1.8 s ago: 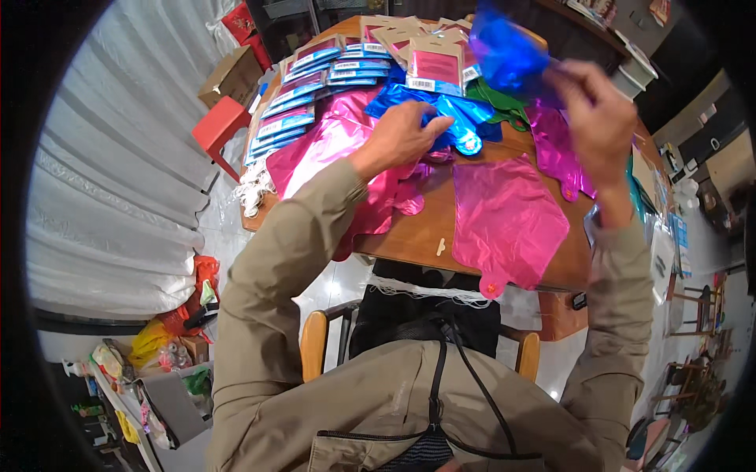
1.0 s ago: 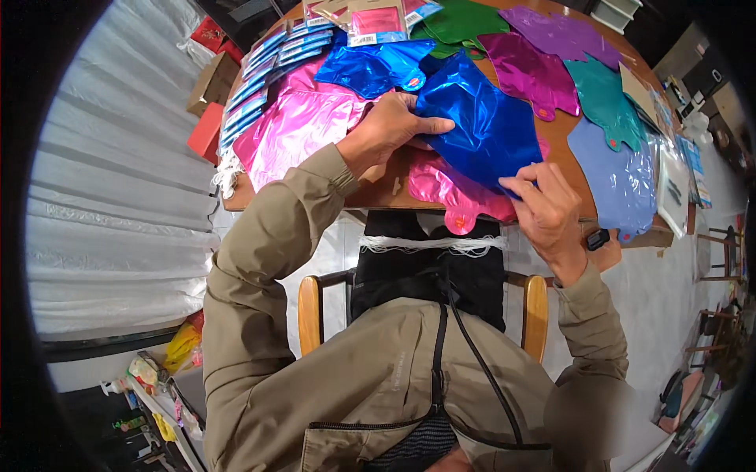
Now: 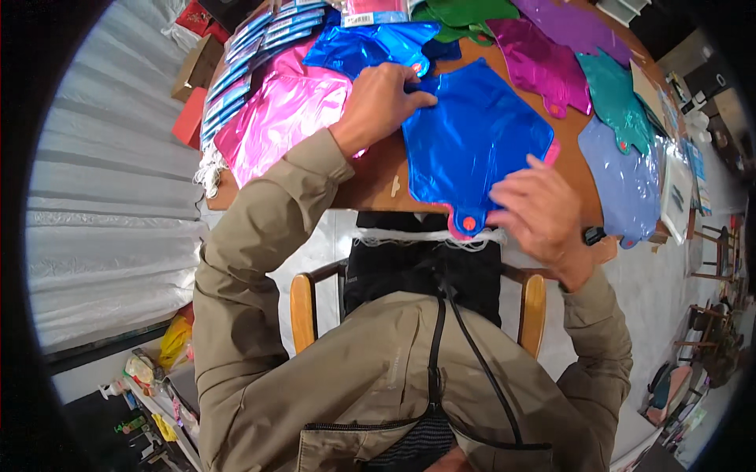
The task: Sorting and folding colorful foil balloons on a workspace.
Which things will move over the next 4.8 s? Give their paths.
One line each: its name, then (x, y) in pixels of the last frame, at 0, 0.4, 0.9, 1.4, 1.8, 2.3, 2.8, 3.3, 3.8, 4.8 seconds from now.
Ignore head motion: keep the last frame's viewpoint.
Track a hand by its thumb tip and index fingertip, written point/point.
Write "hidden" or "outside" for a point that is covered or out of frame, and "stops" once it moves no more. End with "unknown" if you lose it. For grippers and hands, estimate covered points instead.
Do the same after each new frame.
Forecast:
green foil balloon: (467, 9) (467, 9) outside outside outside outside outside outside outside outside
left hand: (428, 102)/(411, 89) (429, 106)/(410, 81) (430, 55)/(427, 43) (440, 21)/(438, 14) (438, 20)/(436, 10) (434, 11)/(431, 4) (446, 15)/(453, 6) (456, 29)/(450, 11) (457, 35)/(439, 14) (457, 13)/(447, 0)
right hand: (502, 202)/(500, 197) (492, 45)/(490, 32) (460, 23)/(467, 19) (457, 22)/(466, 18) (467, 16)/(471, 16) (469, 11)/(473, 10) outside/(479, 2) outside unknown

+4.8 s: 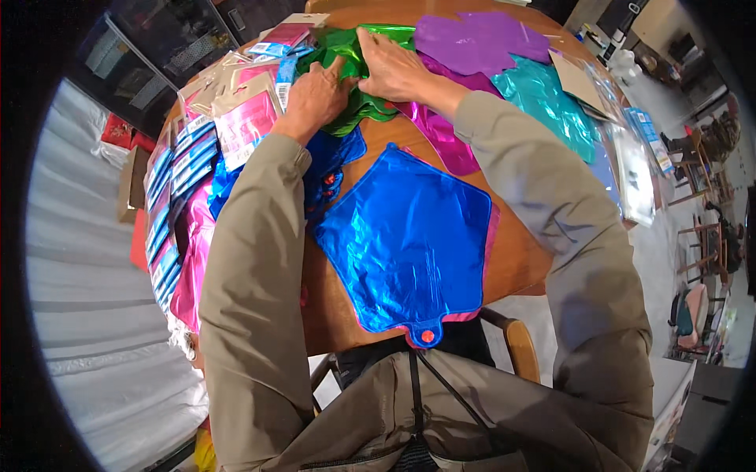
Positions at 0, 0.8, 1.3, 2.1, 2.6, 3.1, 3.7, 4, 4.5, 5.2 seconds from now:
green foil balloon: (360, 47) (390, 109) (423, 188) (437, 399) (408, 251) (404, 244) (419, 262) stops
magenta foil balloon: (449, 132) (449, 132) (449, 132) (449, 132) (449, 132) (449, 132) (467, 119) stops
left hand: (349, 81)/(335, 69) (375, 86)/(371, 61) (365, 91)/(399, 119) (349, 183)/(370, 151) (361, 177)/(349, 152) (356, 186)/(350, 156) (402, 164)/(406, 130) (433, 144)/(433, 121) (440, 141)/(440, 133) (446, 133)/(441, 128)
right hand: (358, 76)/(362, 28) outside (447, 185)/(451, 183) (507, 202)/(458, 196) (455, 274)/(465, 280) (481, 172)/(477, 154) (481, 147)/(485, 142) (479, 147)/(482, 144) (477, 148)/(484, 143) (467, 145)/(475, 141)

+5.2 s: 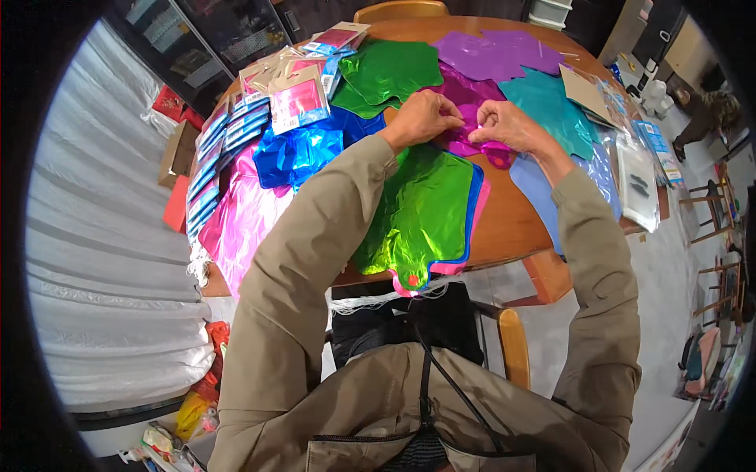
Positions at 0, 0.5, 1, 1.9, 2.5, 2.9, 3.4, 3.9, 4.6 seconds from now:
magenta foil balloon: (470, 109) (467, 108) (465, 110) (472, 104) (478, 107) (478, 76) (540, 20) (413, 170) (396, 191)
left hand: (458, 125)/(455, 122) (459, 129)/(457, 126) (457, 125)/(454, 124) (465, 121)/(461, 114) (468, 124)/(459, 118) (468, 131)/(474, 111) (472, 109)/(463, 96) (389, 142)/(390, 139) (337, 180)/(337, 147)
right hand: (474, 135)/(482, 132) (480, 135)/(480, 128) (477, 136)/(478, 129) (476, 128)/(479, 121) (483, 95)/(483, 102) (509, 51)/(505, 53) outside (394, 226)/(392, 215) (552, 236)/(552, 223)

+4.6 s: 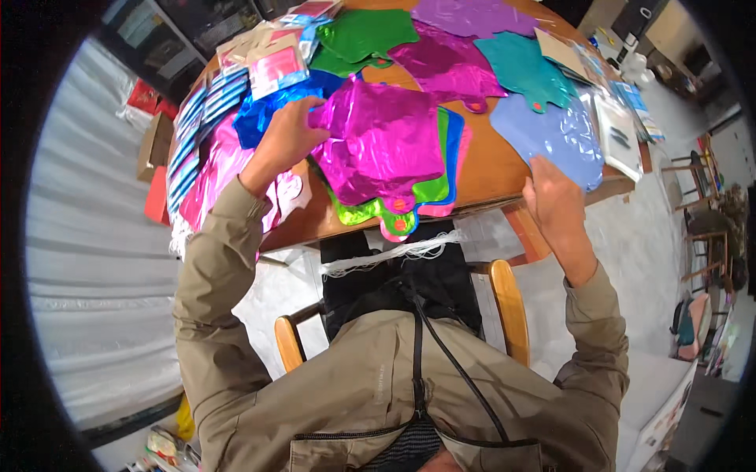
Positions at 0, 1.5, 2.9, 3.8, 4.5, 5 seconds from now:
magenta foil balloon: (380, 142) (420, 127) stops
left hand: (321, 135)/(320, 104) (462, 79)/(457, 75) (455, 31)/(456, 29) stops
right hand: (539, 182)/(538, 169) (457, 31)/(459, 23) (474, 37)/(474, 35) (473, 34)/(474, 34) stops

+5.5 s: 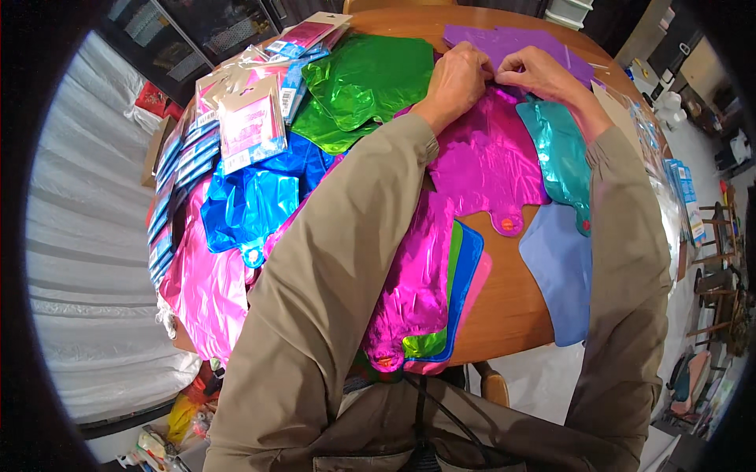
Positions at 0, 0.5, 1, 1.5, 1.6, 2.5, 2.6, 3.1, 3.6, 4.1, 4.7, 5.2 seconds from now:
purple foil balloon: (508, 50) (515, 49) (517, 45) (514, 45) (517, 44) (511, 43) (517, 44) (503, 46) (623, 23) (538, 68) (359, 290) (370, 289)
left hand: (484, 74)/(486, 71) (483, 71)/(483, 59) (473, 59)/(469, 37) (484, 71)/(493, 65) (483, 74)/(492, 69) (484, 82)/(485, 77) (491, 70)/(493, 63) (482, 81)/(478, 70) (484, 77)/(479, 63) (499, 55)/(521, 108) (348, 232)/(352, 215) (336, 249)/(309, 195)
right hand: (503, 83)/(503, 80) (501, 88)/(505, 86) (493, 83)/(504, 80) (488, 79)/(508, 78) (488, 78)/(510, 78) (498, 62)/(503, 69) (505, 60)/(507, 64) (524, 30)/(523, 32) (662, 8)/(670, 23) (584, 52)/(586, 57) (432, 298)/(432, 261) (575, 217)/(580, 198)

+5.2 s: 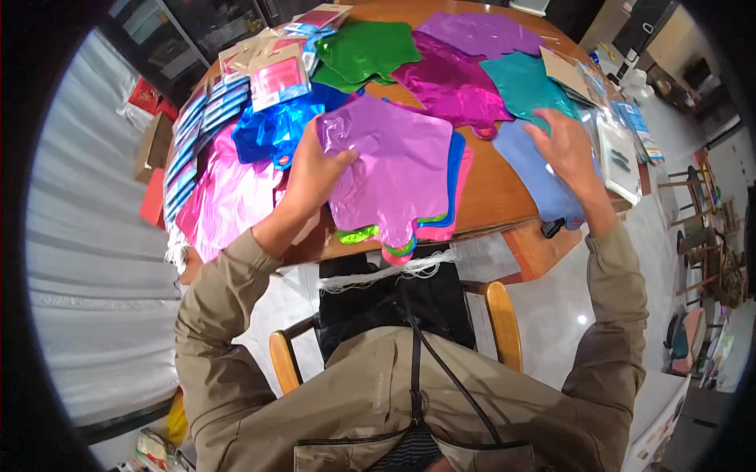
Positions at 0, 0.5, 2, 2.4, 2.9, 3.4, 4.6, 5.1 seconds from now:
purple foil balloon: (387, 168) (456, 159) stops
teal foil balloon: (527, 85) (527, 81) (538, 86) (536, 86) (535, 87) (535, 85) (624, 54) (546, 59)
left hand: (354, 155)/(333, 118) (381, 132)/(387, 96) (508, 103)/(511, 96) (514, 103)/(510, 98) (514, 97)/(509, 95) (509, 95)/(507, 89) (514, 120)/(533, 105) (514, 39)/(531, 55)
right hand: (534, 127)/(536, 115) (521, 113)/(530, 112) (520, 115)/(527, 114) (517, 115)/(526, 114) (527, 110)/(530, 112) (525, 105)/(529, 105) (652, 48)/(653, 56) (515, 101)/(515, 98)

